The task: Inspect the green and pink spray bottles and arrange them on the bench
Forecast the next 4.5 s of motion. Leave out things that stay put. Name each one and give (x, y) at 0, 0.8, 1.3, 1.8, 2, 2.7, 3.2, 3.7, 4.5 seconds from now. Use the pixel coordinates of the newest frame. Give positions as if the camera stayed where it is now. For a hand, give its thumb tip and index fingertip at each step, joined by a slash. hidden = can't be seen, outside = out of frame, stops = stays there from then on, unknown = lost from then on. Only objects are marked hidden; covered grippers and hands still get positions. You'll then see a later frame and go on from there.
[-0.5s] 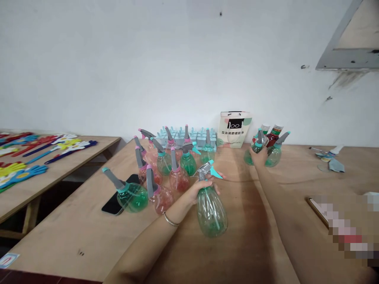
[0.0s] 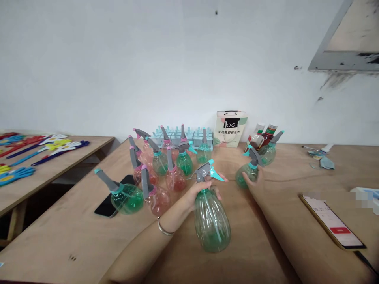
green spray bottle: (211, 217) (223, 221) (217, 211) (215, 207) (209, 193) (206, 171) (205, 163) (201, 161) (201, 161)
green spray bottle: (248, 174) (248, 178) (247, 177) (247, 178) (248, 178) (247, 179) (246, 179) (226, 191) (215, 203)
left hand: (211, 183)/(223, 186) (218, 191)/(224, 192) (214, 183)/(216, 185) (216, 180)/(215, 180) (217, 181)/(213, 168) (212, 176)/(198, 160) (212, 173)/(196, 160) (235, 196)/(212, 168) (226, 203)/(225, 176)
right hand: (243, 172)/(253, 165) (244, 177)/(253, 169) (243, 178)/(253, 169) (244, 178)/(253, 170) (243, 178)/(253, 170) (243, 178)/(252, 170) (241, 180)/(250, 171) (229, 204)/(223, 186) unknown

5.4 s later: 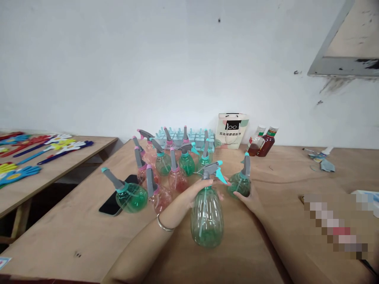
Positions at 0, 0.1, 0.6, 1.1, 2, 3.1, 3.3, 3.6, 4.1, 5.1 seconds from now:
green spray bottle: (207, 213) (210, 212) (206, 219) (209, 211) (205, 186) (201, 186) stops
green spray bottle: (240, 183) (240, 183) (240, 183) (239, 183) (239, 183) (228, 205) (225, 204) (214, 213) (205, 228) (210, 227)
left hand: (216, 180)/(226, 185) (218, 182)/(221, 186) (219, 188)/(222, 189) (214, 180)/(220, 180) (214, 179)/(209, 166) (242, 218)/(229, 173) (236, 203)/(227, 175) (221, 180)/(218, 167) (203, 177)/(216, 182) (213, 183)/(219, 187)

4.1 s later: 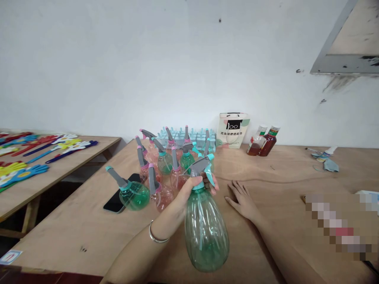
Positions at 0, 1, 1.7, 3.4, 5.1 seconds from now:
green spray bottle: (205, 226) (211, 225) (217, 220) (256, 154) (256, 154)
left hand: (203, 176)/(216, 180) (213, 182)/(219, 185) (224, 192)/(223, 188) (205, 190)/(184, 176) (216, 210)/(215, 190)
right hand: (226, 198)/(227, 186) (226, 198)/(228, 186) (226, 198)/(228, 186) (265, 162)/(272, 160) unknown

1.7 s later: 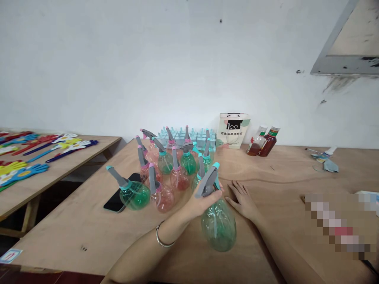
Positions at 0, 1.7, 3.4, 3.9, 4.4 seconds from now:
green spray bottle: (199, 177) (201, 184) hidden hidden (224, 209)
green spray bottle: (217, 219) (256, 154) stops
left hand: (225, 191)/(223, 188) (205, 190)/(185, 175) (216, 209)/(215, 190) stops
right hand: (226, 198)/(228, 185) (265, 162)/(272, 161) unknown

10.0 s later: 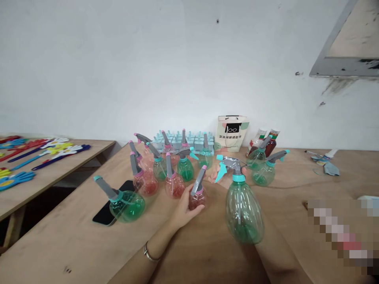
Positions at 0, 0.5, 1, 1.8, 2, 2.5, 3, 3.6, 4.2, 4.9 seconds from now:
green spray bottle: hidden hidden (240, 201) (285, 170) (281, 164) (281, 163) stops
pink spray bottle: (197, 198) (197, 197) (196, 197) (197, 200) (198, 200) (199, 200) (203, 203) (217, 208) (223, 211) (221, 219)
left hand: (201, 205)/(196, 185) (201, 204)/(196, 184) (201, 203)/(196, 184) (201, 207)/(196, 186) (201, 208)/(195, 185) (202, 208)/(197, 186) (204, 218)/(202, 189) (187, 208)/(187, 189) (175, 184)/(160, 175) (180, 184)/(164, 174)

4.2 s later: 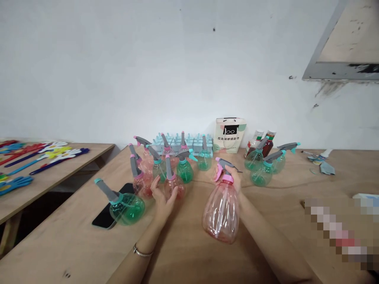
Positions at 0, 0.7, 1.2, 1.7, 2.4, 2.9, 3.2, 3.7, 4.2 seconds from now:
pink spray bottle: (221, 210) (220, 216) (212, 212) (233, 208) (269, 202) (288, 177) (285, 179) stops
pink spray bottle: (174, 185) (173, 185) (173, 184) (173, 185) (174, 185) (180, 189) (184, 191) (191, 194) (212, 210)
left hand: (175, 186)/(160, 177) (179, 186)/(164, 176) (181, 187)/(165, 177) (180, 187)/(166, 177) (181, 189)/(169, 177) unknown
right hand: (224, 165)/(218, 171) (218, 173)/(217, 180) (214, 175)/(214, 176) unknown

